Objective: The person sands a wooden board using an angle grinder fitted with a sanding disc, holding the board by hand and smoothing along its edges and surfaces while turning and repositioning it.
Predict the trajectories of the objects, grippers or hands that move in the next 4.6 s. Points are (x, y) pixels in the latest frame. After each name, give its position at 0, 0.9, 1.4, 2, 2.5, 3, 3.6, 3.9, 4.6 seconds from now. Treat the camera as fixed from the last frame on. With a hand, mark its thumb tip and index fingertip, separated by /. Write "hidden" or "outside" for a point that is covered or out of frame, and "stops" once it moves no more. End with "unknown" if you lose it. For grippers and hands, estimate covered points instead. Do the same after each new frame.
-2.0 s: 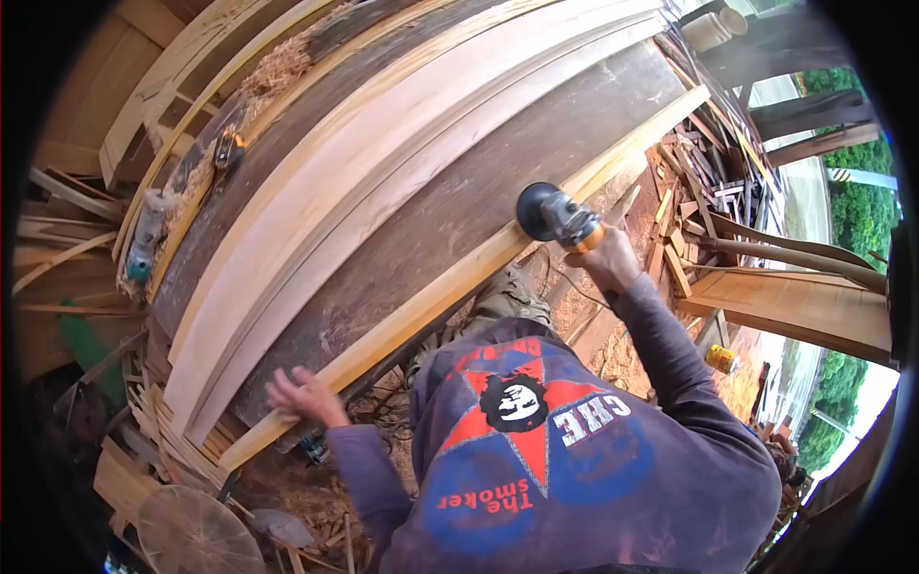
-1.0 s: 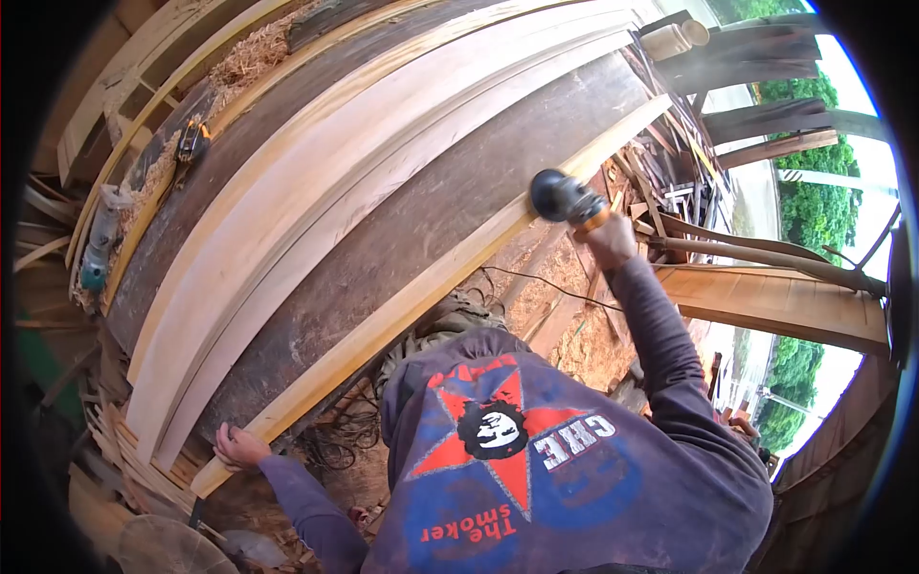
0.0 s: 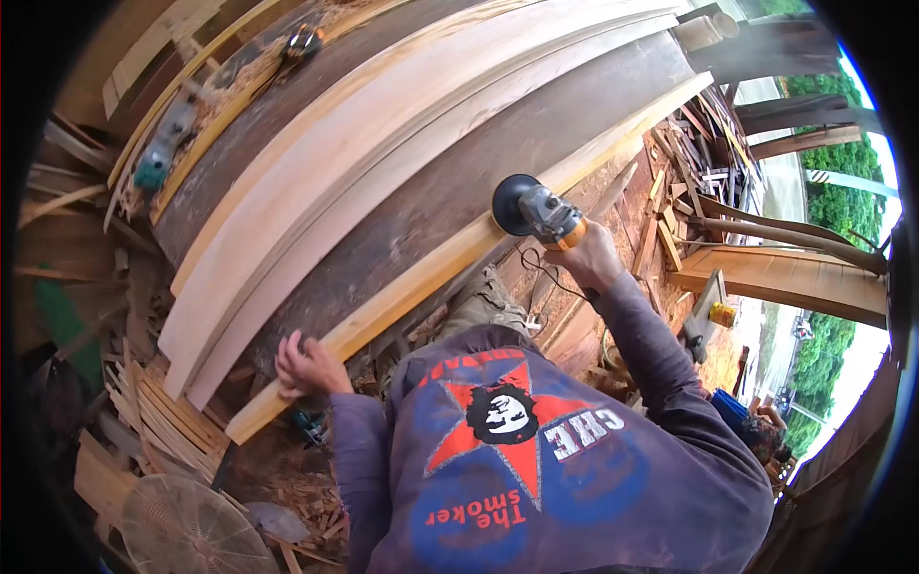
orange angle grinder with black sanding disc: (554, 221) (536, 256) (646, 127) (478, 261) (326, 401) (290, 446) (474, 272) (584, 184) (497, 247)
long narrow yellowish wooden board: (474, 241) (484, 234) (510, 207) (464, 246) (367, 335) (341, 373) (420, 287) (466, 243) (454, 253)
left hand: (305, 342)/(298, 336) (244, 432)/(249, 428) (257, 432)/(262, 439) (267, 424)/(275, 415) (275, 413)/(278, 406) (280, 418)/(282, 412) (272, 416)/(276, 415) (272, 426)/(277, 421) (274, 408)/(280, 407)
right hand: (548, 251)/(556, 230) (532, 284)/(542, 265) (638, 152)/(638, 149) (481, 299)/(489, 276) (334, 425)/(334, 396) (305, 460)/(298, 437) (480, 310)/(490, 282) (580, 210)/(589, 201) (498, 287)/(505, 266)

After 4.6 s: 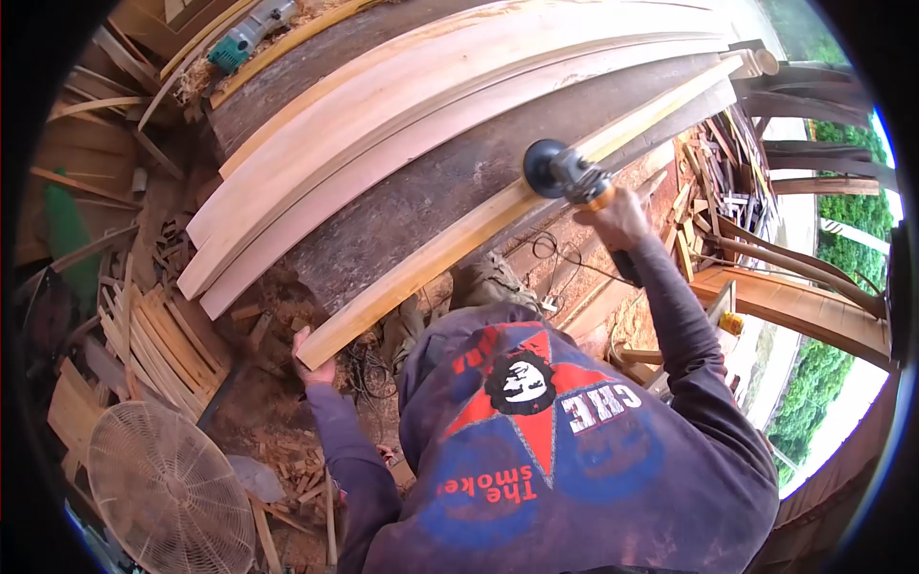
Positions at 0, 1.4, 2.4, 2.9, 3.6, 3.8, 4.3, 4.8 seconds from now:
orange angle grinder with black sanding disc: (583, 184) (588, 207) (571, 183) (461, 270) (332, 376) (372, 360) (513, 252) (367, 335)
long narrow yellowish wooden board: (520, 198) (522, 195) (511, 203) (469, 230) (437, 256) (434, 258) (451, 253) (452, 246)
left hand: (297, 331)/(304, 331) (318, 348)/(310, 339) (294, 330)/(307, 329) (298, 326)/(311, 324) (306, 327)/(319, 314) (300, 327)/(313, 315) stops
right hand: (579, 219)/(585, 204) (589, 230)/(600, 213) (561, 217)/(572, 208) (453, 308)/(472, 287) (349, 399)/(352, 369) (386, 386)/(393, 358) (501, 290)/(515, 279) (376, 362)/(391, 336)

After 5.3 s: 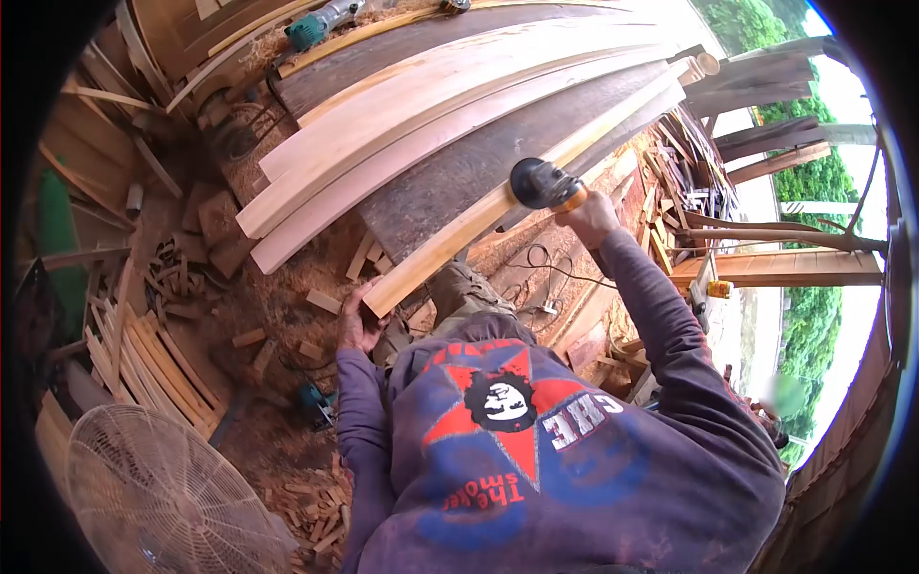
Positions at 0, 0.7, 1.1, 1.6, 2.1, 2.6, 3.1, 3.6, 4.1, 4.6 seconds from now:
orange angle grinder with black sanding disc: (559, 191) (527, 216) (614, 148) (660, 107) (641, 120) (600, 150) (540, 186) (454, 239) (558, 206) (620, 149)
long narrow yellowish wooden board: (517, 188) (533, 175) (535, 172) (539, 175) (521, 178) (523, 182) (519, 187) (519, 185) (520, 187) (530, 182)
left hand: (364, 284)/(381, 279) (360, 283)/(376, 282) (358, 275)/(361, 279) (351, 285)/(351, 295) (354, 290)/(351, 303) (363, 280)/(364, 283) (362, 285)/(369, 285) (357, 288)/(368, 286) (359, 288)/(368, 281) (351, 295)/(355, 289)
right hand: (559, 217)/(565, 204) (537, 238)/(535, 218) (617, 163)/(618, 157) (657, 120)/(658, 121) (644, 136)/(643, 135) (604, 169)/(606, 164) (541, 211)/(546, 201) (464, 263)/(477, 245) (562, 224)/(567, 208) (621, 166)/(625, 160)

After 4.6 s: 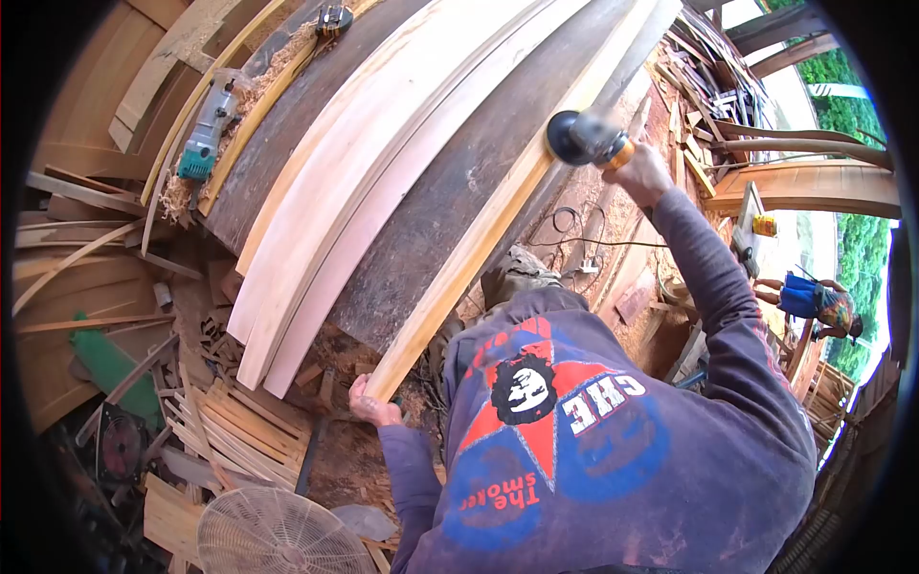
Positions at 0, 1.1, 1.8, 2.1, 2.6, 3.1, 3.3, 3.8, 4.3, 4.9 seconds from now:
orange angle grinder with black sanding disc: (603, 145) (426, 358) (469, 331) (549, 211) (635, 72) (628, 68) (602, 103) (608, 146) (453, 295) (392, 392)
long narrow yellowish wooden board: (510, 194) (456, 272) (471, 246) (502, 204) (541, 158) (535, 145) (530, 146) (524, 176) (465, 251) (427, 320)
right hand: (607, 173)/(614, 158) (433, 380)/(437, 355) (482, 357)/(481, 323) (556, 243)/(560, 218) (639, 97)/(641, 93) (634, 91)/(636, 86) (615, 127)/(610, 113) (613, 187)/(613, 169) (475, 318)/(470, 287) (412, 413)/(401, 379)

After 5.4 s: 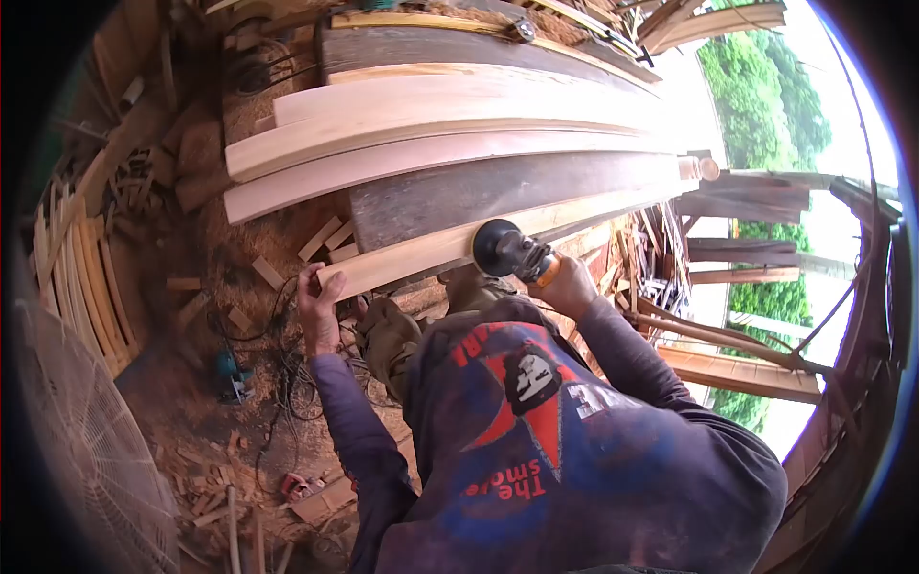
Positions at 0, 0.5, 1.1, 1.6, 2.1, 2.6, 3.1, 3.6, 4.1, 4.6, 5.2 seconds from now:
orange angle grinder with black sanding disc: (528, 258) (610, 229) (657, 206) (642, 205) (595, 214) (511, 248) (599, 243) (614, 222) (536, 248) (620, 229) (659, 209)
long narrow yellowish wooden board: (517, 225) (543, 220) (554, 223) (528, 230) (528, 228) (514, 228) (515, 230) (502, 228) (514, 223) stops
left hand: (335, 275)/(324, 264) (330, 279)/(318, 266) (326, 275)/(308, 270) (334, 279)/(308, 268) (347, 276)/(319, 263) (349, 283)/(323, 265) (352, 290)/(322, 275) (347, 296)/(320, 280) (347, 299)/(328, 279) (342, 305)/(319, 286) (330, 307)/(306, 313)
right hand: (529, 284)/(539, 267) (605, 250)/(611, 246) (653, 217)/(654, 220) (638, 219)/(639, 219) (590, 231)/(595, 230) (522, 271)/(529, 263) (599, 261)/(603, 251) (610, 238)/(611, 235) (544, 273)/(547, 263) (622, 247)/(622, 239) (657, 220)/(658, 221)

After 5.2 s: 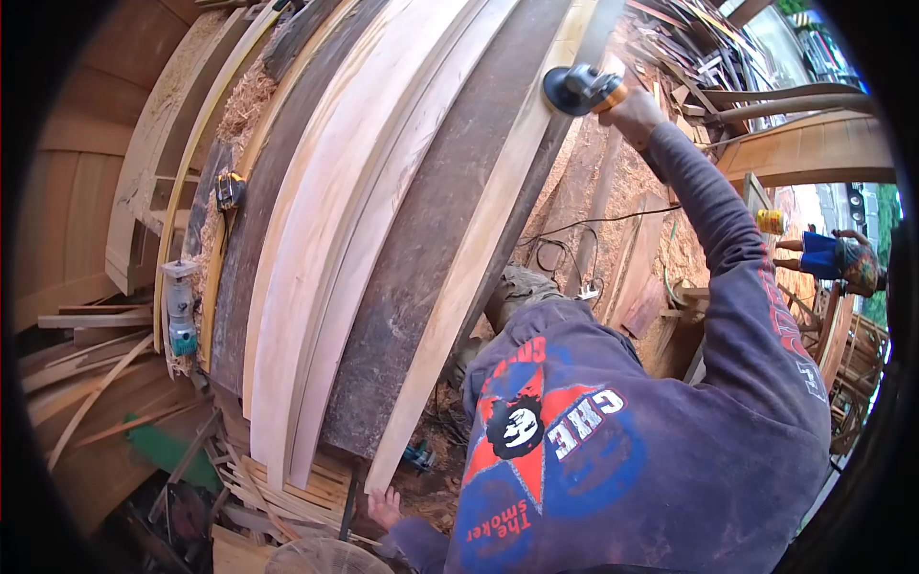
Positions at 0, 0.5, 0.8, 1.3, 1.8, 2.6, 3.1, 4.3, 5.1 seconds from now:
orange angle grinder with black sanding disc: (595, 92) (563, 102) (503, 225) (424, 400) (383, 491) (479, 328) (586, 114) outside outside
long narrow yellowish wooden board: (481, 237) (489, 227) (480, 261) (422, 384) (411, 399) (466, 269) (524, 143) (544, 76) (536, 93)
left hand: (372, 489)/(371, 486) (377, 489)/(371, 483) (383, 488)/(369, 475) (372, 479)/(372, 468) (381, 472)/(377, 461) (363, 468)/(352, 463) (479, 303)/(440, 289) (482, 272)/(460, 248) (479, 277)/(454, 249)
right hand: (604, 118)/(611, 109) (567, 139)/(577, 127) (509, 264)/(524, 240) (438, 428)/(444, 406) (399, 500)/(393, 484) (496, 357)/(497, 329) (594, 145)/(598, 133) (628, 4)/(632, 3) outside

